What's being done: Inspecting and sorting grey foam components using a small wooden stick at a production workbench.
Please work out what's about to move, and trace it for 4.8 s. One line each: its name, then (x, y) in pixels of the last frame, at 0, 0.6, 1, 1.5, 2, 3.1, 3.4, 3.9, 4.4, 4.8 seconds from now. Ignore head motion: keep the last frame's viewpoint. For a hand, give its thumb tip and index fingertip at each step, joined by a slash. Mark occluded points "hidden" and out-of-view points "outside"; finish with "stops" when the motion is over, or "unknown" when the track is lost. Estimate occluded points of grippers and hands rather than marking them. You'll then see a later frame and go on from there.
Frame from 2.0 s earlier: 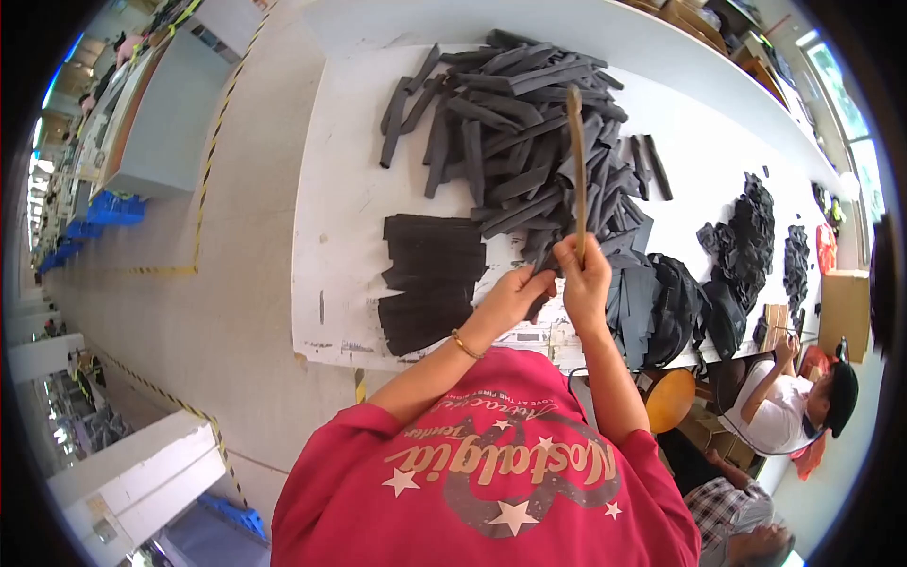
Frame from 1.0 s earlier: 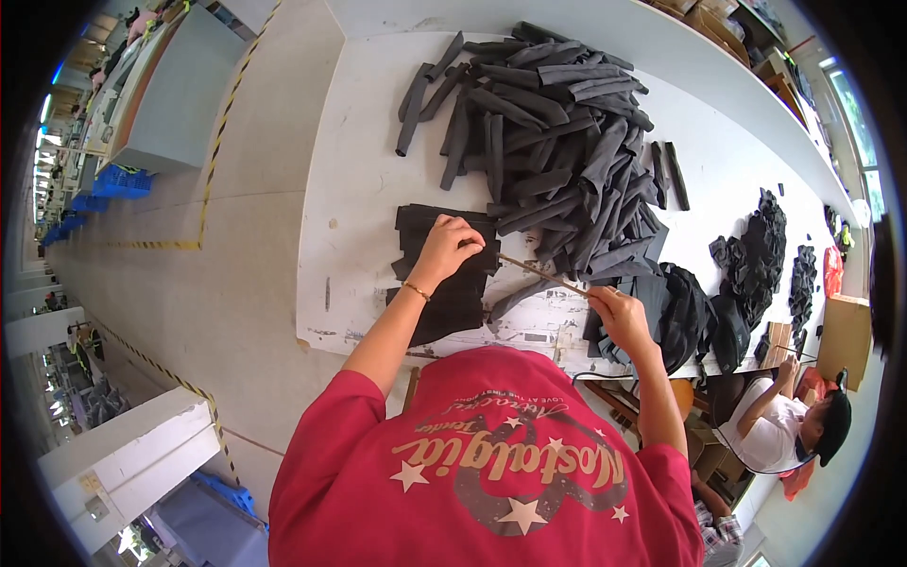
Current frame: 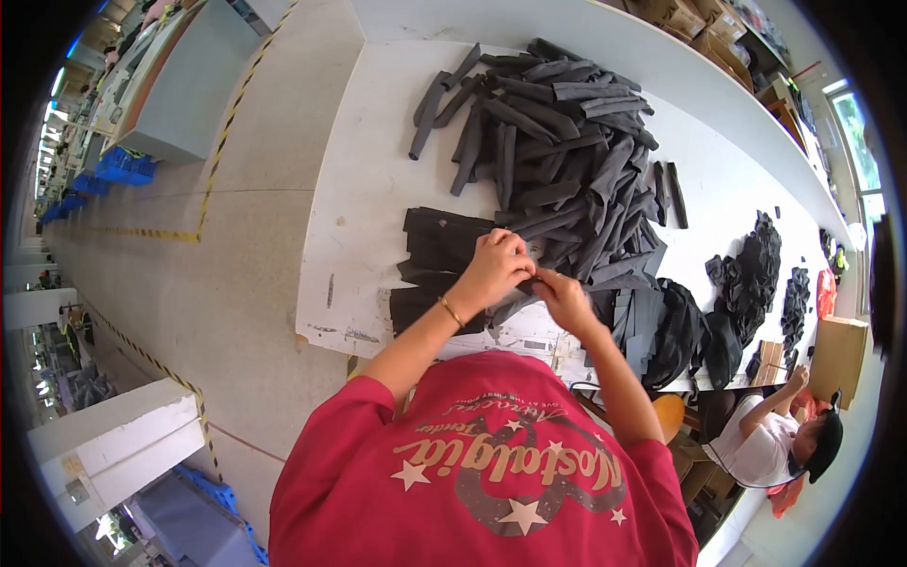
wooden stick: (489, 248) (477, 280) (511, 327) (543, 278) (576, 152) (529, 231) (520, 209) (523, 274) (506, 289) (508, 290)
grey fabric tube: (479, 247) (465, 271) (454, 271) (495, 273) (544, 265) (577, 96) stops
grey fabric tube: hidden hidden hidden hidden hidden (461, 274) (454, 279) (411, 223) (413, 228) (419, 230)
left hand: (522, 280)/(526, 272) (439, 229)/(451, 233) (407, 218)/(435, 223) (440, 231)/(458, 236) (537, 272)/(535, 295) (496, 282)/(497, 277) (478, 276)/(489, 282) (427, 219)/(431, 217) stops
right hand: (538, 287)/(534, 272) (504, 319)/(506, 320) (545, 367)/(551, 370) (513, 299)/(524, 284) (557, 229)/(562, 233) (524, 278)/(526, 286) (504, 276)/(515, 272) (556, 322)/(549, 321) (546, 335)/(539, 337) (545, 332)/(537, 336)

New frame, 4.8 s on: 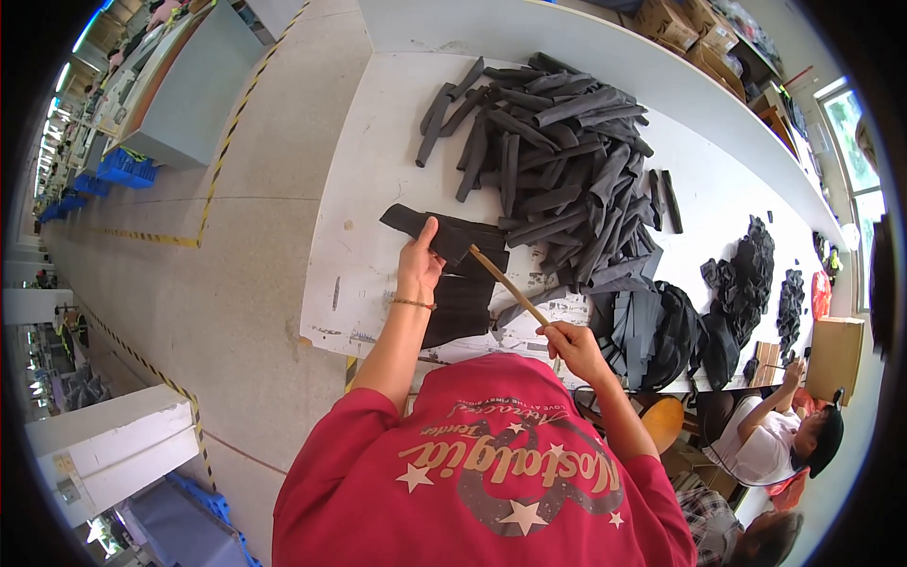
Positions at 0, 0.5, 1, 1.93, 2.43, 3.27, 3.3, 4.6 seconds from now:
wooden stick: (513, 291) (477, 252) (471, 229) (487, 309) (555, 290) (532, 302) (532, 299) (600, 168)
grey fabric tube: (427, 232) (462, 233) (465, 229) (441, 249) (584, 364) (535, 320) (539, 323) (506, 247)
left hand: (432, 221)/(432, 223) (497, 271)/(501, 266) (458, 216)/(473, 203) (405, 181)/(420, 187) (415, 201)/(428, 205) (524, 308)/(524, 295) (539, 326)/(539, 303) (488, 198)/(506, 209)
right hand: (548, 330)/(541, 335) (511, 290)/(505, 297) (505, 281)/(504, 286) (534, 353)/(533, 359) (578, 347)/(575, 347) (553, 344)/(556, 341) (553, 343)/(556, 342) (565, 236)/(567, 240)

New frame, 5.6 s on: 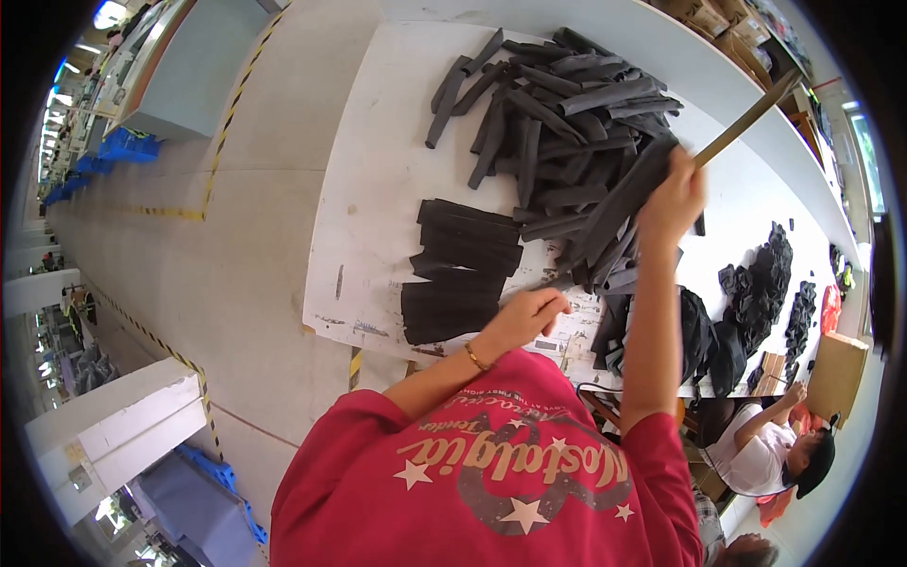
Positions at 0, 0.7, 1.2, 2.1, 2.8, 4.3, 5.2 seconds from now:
wooden stick: (737, 128) (562, 291) (535, 280) (505, 275) (542, 335) (701, 134) (566, 278)
grey fabric tube: (621, 203) (607, 95) (607, 95) (607, 95) (607, 95) (607, 95) hidden
grey fabric tube: (471, 254) (477, 255) (485, 264) (502, 275) (513, 284) (610, 199) (603, 100)
left hand: (557, 295)/(559, 306) (493, 252)/(492, 247) (513, 269)/(512, 263) (494, 239)/(503, 240) (504, 222)/(514, 231) (555, 310)/(553, 330) (497, 257)/(493, 249)
right hand: (682, 151)/(671, 157) (603, 320)/(603, 315) (571, 306)/(572, 294) (517, 312)/(515, 318) (562, 382)/(566, 387) (662, 164)/(654, 181) (614, 307)/(613, 301)

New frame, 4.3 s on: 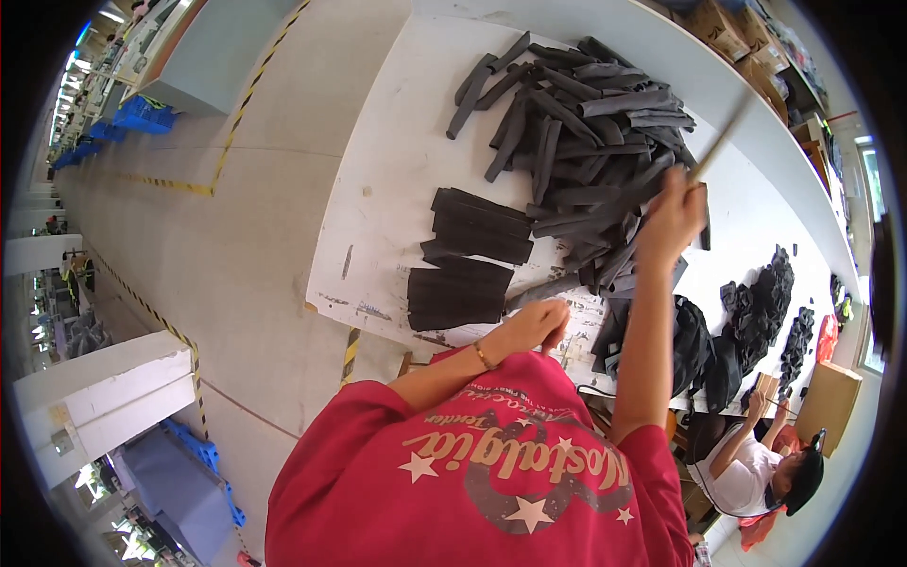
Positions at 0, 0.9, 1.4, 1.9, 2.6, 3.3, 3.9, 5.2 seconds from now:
wooden stick: (716, 145) (575, 276) (571, 279) (499, 259) (511, 327) (517, 209) (740, 104) (505, 240)
grey fabric tube: (624, 201) (624, 107) (624, 107) (624, 107) (624, 107) (624, 107) hidden hidden
grey fabric tube: (482, 247) (487, 240) (486, 242) (491, 262) (465, 270) (525, 282) (649, 113) (649, 113)
left hand: (563, 304)/(559, 325) (508, 250)/(505, 242) (510, 250)/(508, 241) (486, 237)/(493, 232) (433, 187)/(445, 197) (552, 264)/(557, 258) (525, 273)/(524, 268) (500, 230)/(511, 226)
right hand: (677, 170)/(668, 186) (620, 308)/(619, 302) (613, 311)/(613, 305) (536, 303)/(531, 291) (548, 376)/(550, 378) (554, 257)/(556, 253) (720, 144)/(715, 148) (526, 294)/(526, 291)

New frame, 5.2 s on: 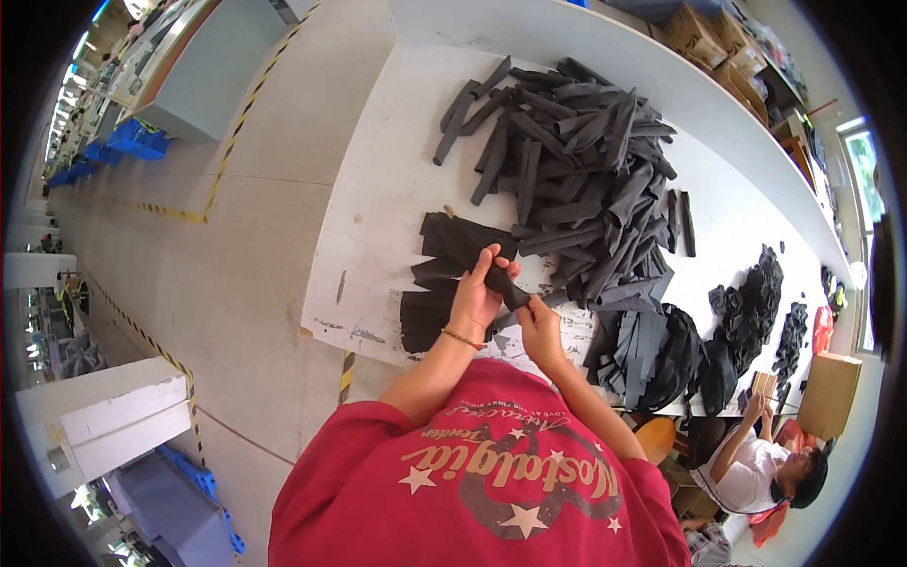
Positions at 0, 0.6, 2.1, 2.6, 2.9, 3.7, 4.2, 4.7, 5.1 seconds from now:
wooden stick: (490, 261) (511, 324) (549, 187) (667, 117) (635, 160) (694, 144) (646, 109) (692, 120) (618, 128)
grey fabric tube: (486, 268) (481, 284) (534, 301) (623, 229) (587, 251) (653, 226) (625, 152) (652, 162) (604, 159)
left hand: (485, 251)/(496, 248) (468, 227)/(476, 233) (563, 278)/(566, 288) (544, 245)/(556, 253) (582, 223)/(581, 218) (564, 136)/(563, 153) (611, 187)/(606, 177) (566, 138)/(554, 136) (586, 172)/(585, 172)
right hand: (513, 312)/(513, 309) (528, 359)/(527, 365) (567, 265)/(568, 267) (648, 187)/(634, 198) (595, 222)/(601, 218) (676, 210)/(677, 199) (635, 147)/(632, 152) (667, 154)/(674, 157) (598, 174)/(605, 184)

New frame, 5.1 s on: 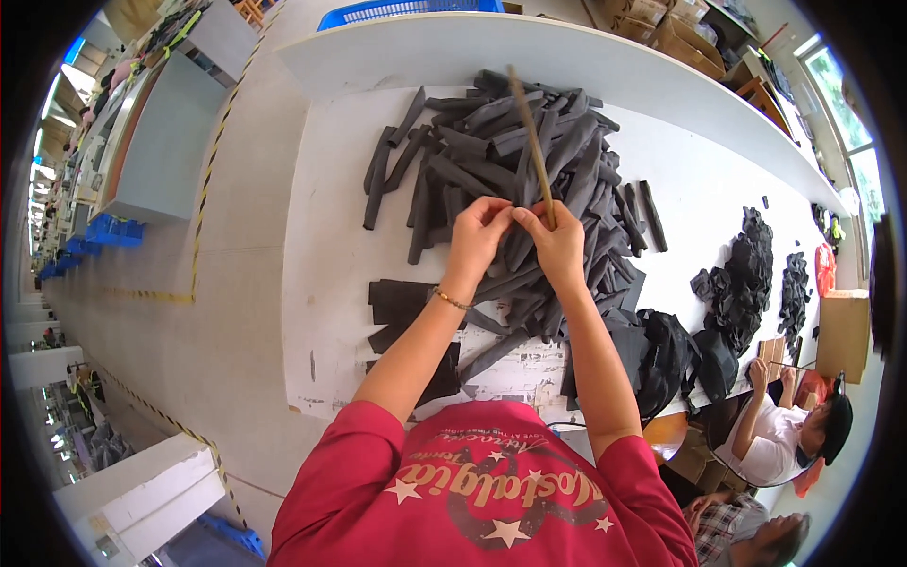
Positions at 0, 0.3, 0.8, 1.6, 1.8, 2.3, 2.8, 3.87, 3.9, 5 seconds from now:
wooden stick: (536, 149) (538, 152) (499, 291) (502, 339) (502, 337) (442, 330) (450, 347) (419, 319) (433, 299) (491, 239)
grey fabric tube: (526, 191) (545, 186) (538, 190) stops
grey fabric tube: hidden hidden (409, 331) (410, 328) (408, 328) (428, 334) (426, 336) (452, 325) (452, 334) (524, 123)
left hand: (511, 209)/(512, 207) (475, 207)/(477, 209) (455, 321)/(452, 316) (431, 314)/(434, 310) (432, 315)/(435, 311) (398, 319)/(406, 301) (408, 301)/(418, 299) (407, 288)/(421, 295) (419, 291)/(433, 298) (418, 328)/(413, 328)
right hand: (523, 211)/(534, 217) (539, 220)/(540, 230) (544, 342)/(543, 334) (553, 365)/(554, 360) (551, 364)/(552, 358) (484, 365)/(480, 347) (478, 384)/(479, 384) (473, 369)/(481, 357) (464, 360)/(471, 348) (542, 290)/(540, 289)

